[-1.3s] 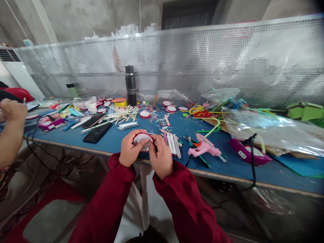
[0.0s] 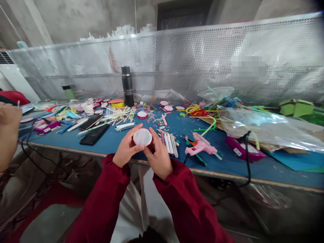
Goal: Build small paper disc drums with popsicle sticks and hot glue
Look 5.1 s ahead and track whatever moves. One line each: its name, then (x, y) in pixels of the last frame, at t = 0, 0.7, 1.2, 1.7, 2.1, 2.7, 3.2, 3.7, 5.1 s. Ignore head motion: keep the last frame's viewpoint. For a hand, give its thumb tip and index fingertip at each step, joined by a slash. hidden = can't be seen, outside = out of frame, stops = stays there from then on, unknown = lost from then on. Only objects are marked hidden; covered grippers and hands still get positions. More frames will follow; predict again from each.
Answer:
red and white paper disc drum: (143, 138) (145, 140) (147, 143) (147, 142) (146, 139) (146, 143) (150, 143) stops
left hand: (145, 144)/(141, 125) (151, 150)/(146, 132) (152, 153)/(147, 136) (153, 151)/(147, 135) (151, 147)/(146, 129) (152, 158)/(147, 131) (147, 151)/(149, 132) (148, 150)/(150, 134) (149, 142)/(144, 150)
right hand: (142, 145)/(149, 128) (152, 143)/(153, 130) (153, 143)/(152, 133) (155, 156)/(162, 140) (148, 197)/(147, 184) (154, 153)/(149, 144) (156, 151)/(152, 151) (156, 151)/(153, 151) (159, 141)/(157, 146)

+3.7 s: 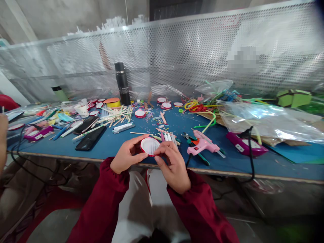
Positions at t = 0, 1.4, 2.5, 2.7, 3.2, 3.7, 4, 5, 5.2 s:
left hand: (149, 154)/(149, 136) (149, 145)/(144, 153) (143, 141)/(143, 133) (143, 142)/(144, 137) (143, 142)/(143, 140) (143, 143)/(144, 142) (142, 141)/(143, 139) (148, 153)/(148, 136) (148, 152)/(148, 136)
right hand: (157, 155)/(154, 154) (159, 143)/(158, 148) (157, 151)/(154, 140) (155, 152)/(152, 138) (155, 151)/(152, 139) (156, 150)/(150, 141) (153, 153)/(151, 139) (158, 150)/(158, 146) (158, 150)/(158, 146)

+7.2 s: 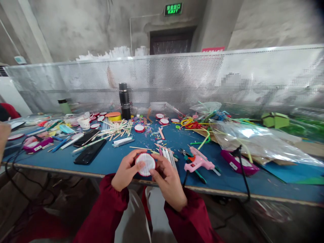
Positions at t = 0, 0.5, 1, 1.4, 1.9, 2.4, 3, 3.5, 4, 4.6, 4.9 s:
red and white paper disc drum: (145, 164) (144, 167) (147, 163) (147, 163) (132, 151) (134, 151) (138, 149) (145, 139) (146, 143) stops
left hand: (146, 160)/(147, 154) (143, 156)/(144, 159) (153, 177)/(147, 151) (154, 178)/(148, 153) (123, 146)/(142, 150) (124, 148)/(141, 150) (144, 158)/(139, 142) (148, 146)/(145, 135) (130, 127)/(130, 127) (126, 135)/(126, 135) (117, 133)/(118, 134)
right hand: (151, 168)/(151, 156) (150, 169)/(149, 157) (153, 166)/(153, 154) (153, 165)/(154, 154) (157, 164)/(155, 154) (141, 172)/(144, 151) (145, 175)/(143, 162) (144, 175)/(140, 170) (145, 177)/(140, 173) stops

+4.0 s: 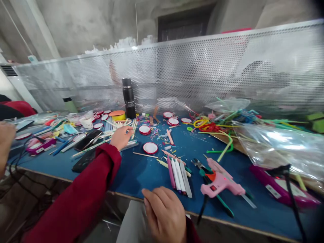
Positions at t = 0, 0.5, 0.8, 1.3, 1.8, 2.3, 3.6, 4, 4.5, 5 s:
left hand: (132, 130)/(133, 129) (129, 139)/(129, 138) (118, 136)/(120, 137) unknown
right hand: (148, 200)/(142, 193) (149, 199)/(143, 195) (149, 198)/(143, 195) (150, 195)/(143, 194) (148, 196)/(143, 195) (146, 203)/(142, 200) (154, 225)/(148, 219) (157, 222)/(151, 217) (168, 223)/(162, 219) (187, 179)/(186, 168)

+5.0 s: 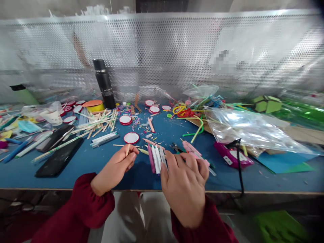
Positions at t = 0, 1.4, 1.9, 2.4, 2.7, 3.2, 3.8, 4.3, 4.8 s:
wooden popsicle stick: hidden (128, 155) (135, 160) (137, 162) stops
grey marker pen: (163, 157) (147, 189) (155, 188) (153, 181) stops
left hand: (137, 151)/(138, 156) (132, 159)/(136, 164) (140, 165)/(140, 167) (141, 166)/(139, 172) stops
right hand: (165, 163)/(164, 153) (137, 197)/(137, 175) (148, 175)/(149, 180) (146, 172)/(148, 178) stops

